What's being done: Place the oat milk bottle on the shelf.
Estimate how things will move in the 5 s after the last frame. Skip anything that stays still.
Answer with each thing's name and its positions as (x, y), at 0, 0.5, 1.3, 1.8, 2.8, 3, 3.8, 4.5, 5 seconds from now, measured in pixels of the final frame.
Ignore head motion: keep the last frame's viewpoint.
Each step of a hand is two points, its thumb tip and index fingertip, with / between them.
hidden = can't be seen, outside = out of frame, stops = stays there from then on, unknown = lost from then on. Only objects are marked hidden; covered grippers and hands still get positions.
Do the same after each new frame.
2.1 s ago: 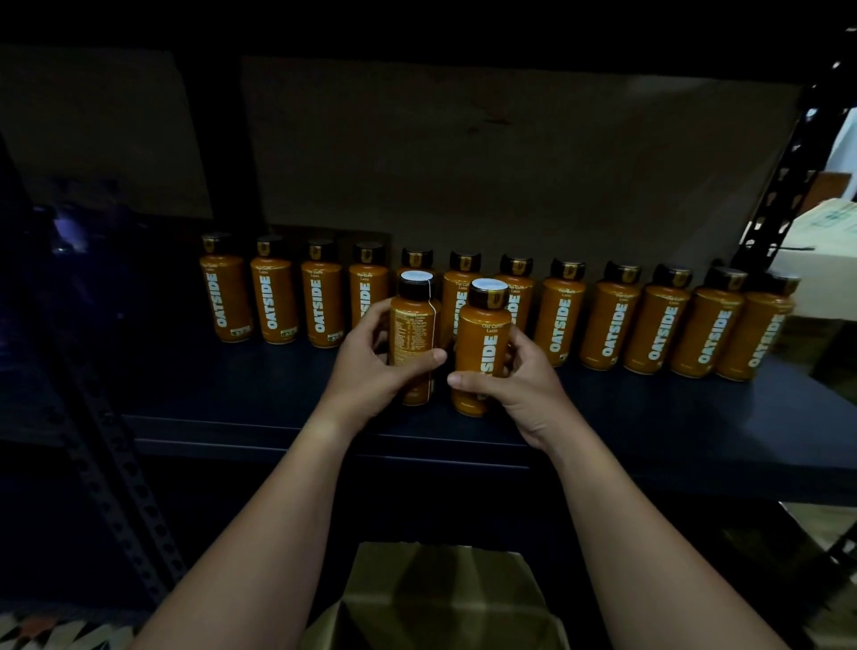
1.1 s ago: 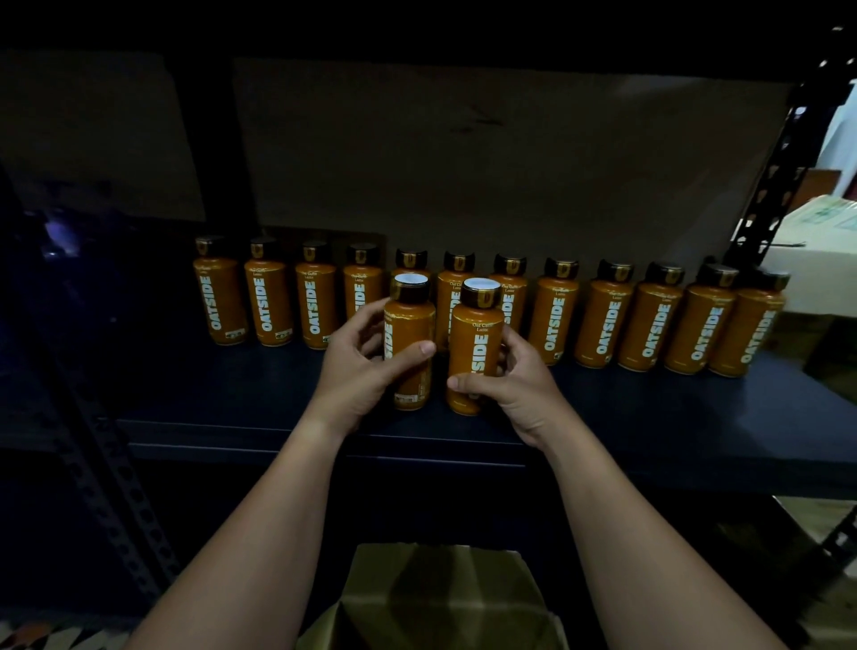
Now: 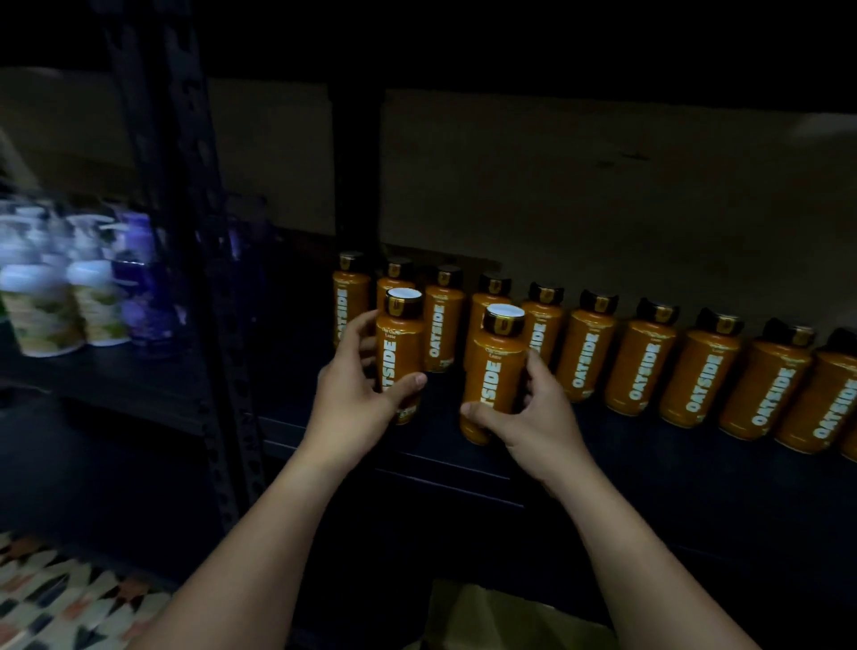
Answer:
orange Oatside bottle: (399, 355) (331, 330) stops
orange Oatside bottle: (493, 374) (382, 337) stops
orange Oatside bottle: hidden hidden hidden hidden hidden hidden outside outside (555, 643)
left hand: (424, 377)/(379, 309) (347, 351)/(307, 295) (342, 357)/(298, 302) (343, 365)/(298, 304) (354, 389)/(335, 346) (458, 487)/(464, 466) outside outside outside/(583, 623)
right hand: (460, 402)/(502, 338) (352, 367)/(389, 314) (350, 374)/(391, 320) (349, 373)/(394, 320) (386, 412)/(434, 351) (468, 504)/(492, 465) outside outside outside/(608, 620)

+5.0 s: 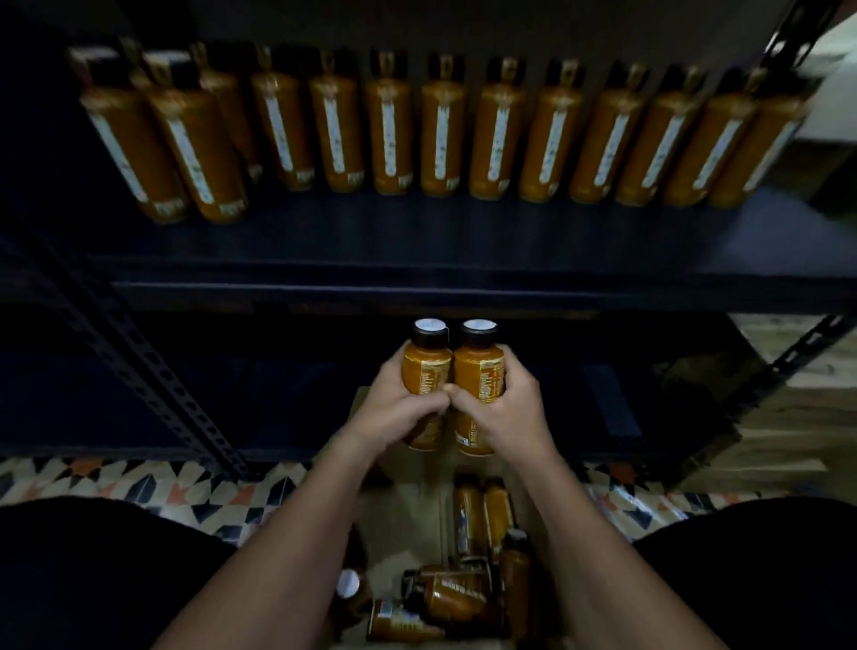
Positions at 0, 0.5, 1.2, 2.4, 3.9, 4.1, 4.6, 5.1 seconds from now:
orange Oatside bottle: (426, 385) (405, 176) (378, 151) (381, 151) (381, 153) (381, 152) (381, 153) (373, 149)
orange Oatside bottle: (478, 386) (508, 159) (519, 164) (518, 162) (511, 161) (518, 163) (512, 160) (507, 164)
left hand: (448, 405)/(446, 366) (441, 202)/(427, 133) (405, 175)/(359, 81) (412, 176)/(358, 100) (410, 181)/(362, 102) (411, 179)/(363, 100) (410, 179)/(361, 101) (399, 177)/(344, 92)
right hand: (443, 392)/(466, 359) (460, 159)/(498, 105) (467, 176)/(528, 121) (459, 183)/(514, 137) (477, 199)/(516, 136) (462, 185)/(526, 137) (470, 185)/(522, 129) (470, 189)/(512, 128)

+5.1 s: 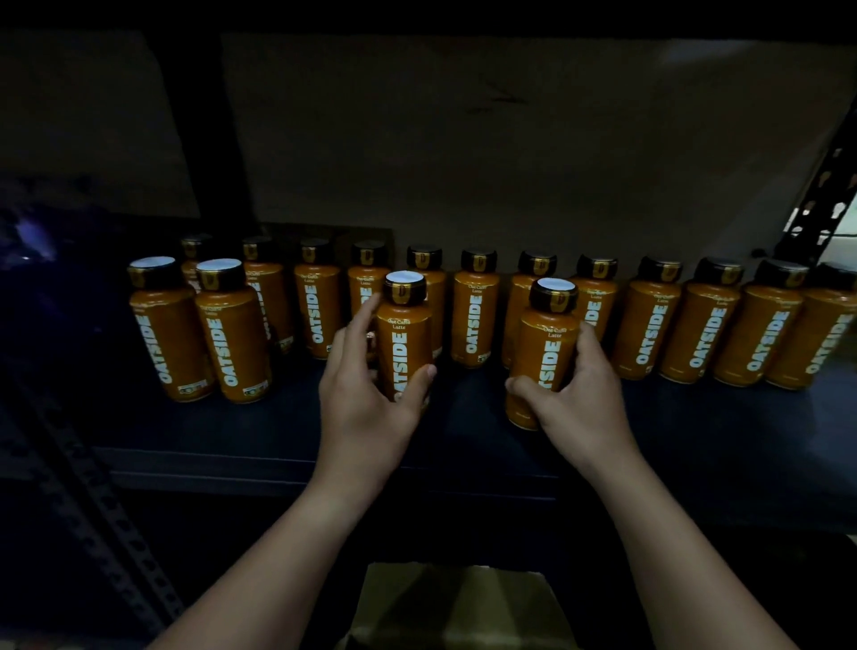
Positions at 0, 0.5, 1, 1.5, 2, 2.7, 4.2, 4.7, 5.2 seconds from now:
orange Oatside bottle: (403, 344) (323, 343) (309, 335) (310, 332) (310, 331) (308, 331) (315, 325) (298, 335) (298, 335)
orange Oatside bottle: (542, 354) (412, 347) (374, 338) (360, 335) (364, 333) (365, 333) (366, 332) (360, 335) (360, 335)
left hand: (429, 371)/(378, 295) (343, 369)/(276, 299) (321, 366)/(252, 294) (321, 364)/(254, 294) (321, 369)/(251, 298) (321, 368)/(252, 294) (311, 325)/(275, 259) (358, 427)/(350, 416) outside
right hand: (503, 379)/(545, 318) (370, 377)/(423, 308) (338, 375)/(390, 296) (334, 381)/(375, 307) (338, 378)/(383, 303) (333, 378)/(385, 304) (344, 380)/(392, 302) (410, 470)/(432, 415) outside/(472, 626)

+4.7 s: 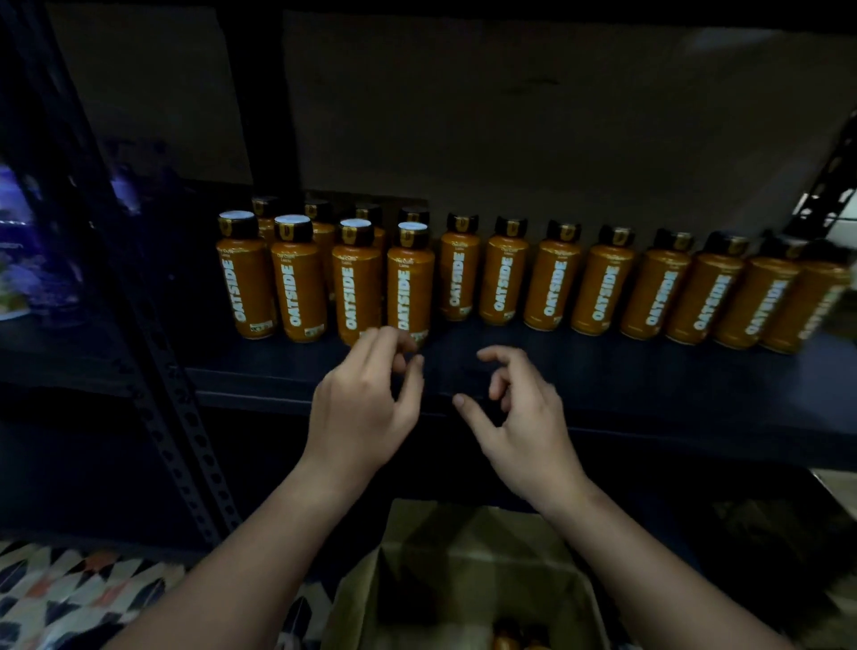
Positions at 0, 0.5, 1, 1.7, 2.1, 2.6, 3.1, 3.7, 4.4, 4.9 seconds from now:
orange Oatside bottle: hidden outside outside outside (490, 569) (564, 329) (533, 299) (529, 296) (523, 298) (520, 300)
orange Oatside bottle: hidden outside outside outside (552, 565) (682, 353) (616, 312) (611, 309) (601, 312) (598, 311)
left hand: (418, 357)/(411, 348) (443, 627)/(432, 599) outside (461, 609)/(455, 590) (493, 510)/(500, 512) (611, 297)/(575, 266) (566, 276)/(542, 238) (531, 333)/(513, 251) (537, 323)/(506, 253) (537, 331)/(496, 260)
right hand: (457, 396)/(477, 354) (486, 591)/(491, 550) outside/(519, 637) outside/(512, 626) (511, 555)/(537, 506) (603, 345)/(655, 280) (567, 304)/(613, 252) (584, 341)/(613, 270) (579, 351)/(599, 280) (582, 345)/(607, 279)

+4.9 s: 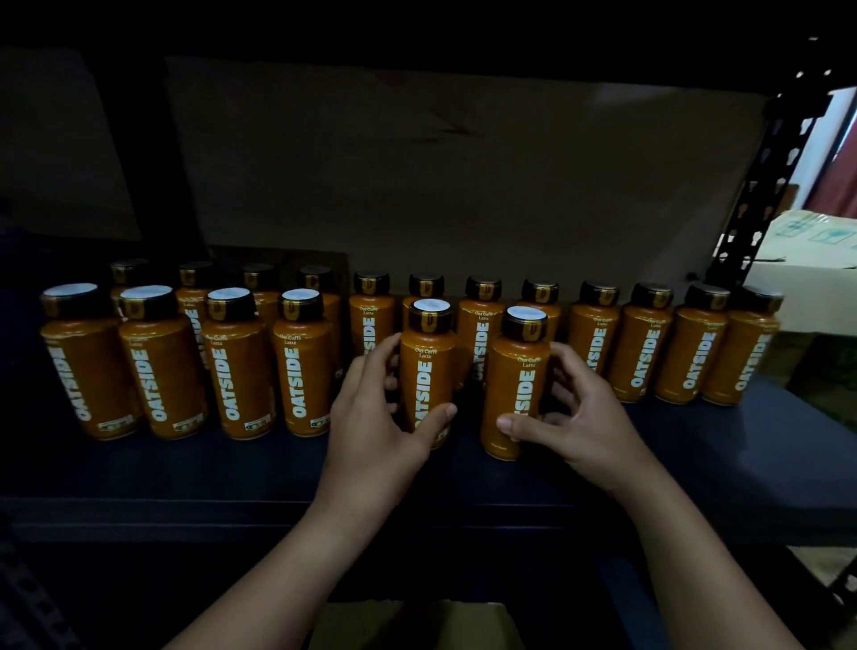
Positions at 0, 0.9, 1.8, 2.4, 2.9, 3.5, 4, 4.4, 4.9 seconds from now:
orange Oatside bottle: (427, 374) (373, 368) stops
orange Oatside bottle: (516, 383) (428, 368) stops
left hand: (451, 407)/(400, 326) (395, 406)/(343, 326) (390, 408)/(347, 331) (391, 402)/(350, 335) outside/(429, 634) outside outside outside outside
right hand: (502, 422)/(528, 340) (410, 402)/(448, 327) (413, 402)/(453, 326) (410, 412)/(475, 324) outside/(433, 629) outside outside outside outside

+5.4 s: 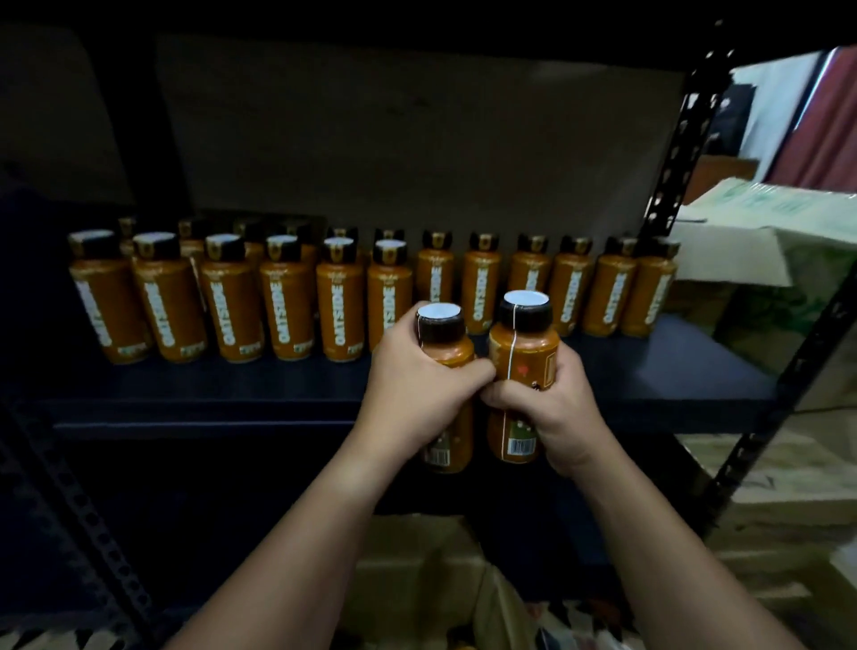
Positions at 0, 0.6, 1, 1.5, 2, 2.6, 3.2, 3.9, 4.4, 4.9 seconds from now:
orange Oatside bottle: (445, 387) (475, 321) (471, 315) (492, 314) (489, 315) (489, 312) (487, 310) (458, 304) (448, 301) (444, 301)
orange Oatside bottle: (520, 377) (547, 326) (545, 317) (550, 319) (551, 320) (550, 321) (545, 318) (507, 309) (494, 305) (489, 304)
left hand: (491, 371)/(471, 335) (511, 315)/(488, 267) (489, 311)/(459, 264) (518, 333)/(478, 268) (509, 339)/(470, 266) (516, 337)/(469, 265) (516, 332)/(465, 266) (474, 346)/(429, 284) (463, 341)/(418, 287) (458, 340)/(412, 289)
right hand: (483, 394)/(490, 348) (508, 328)/(530, 294) (518, 336)/(539, 284) (529, 350)/(555, 293) (530, 350)/(555, 295) (532, 358)/(557, 297) (511, 351)/(562, 291) (484, 340)/(527, 286) (473, 334)/(515, 283) (469, 334)/(512, 280)

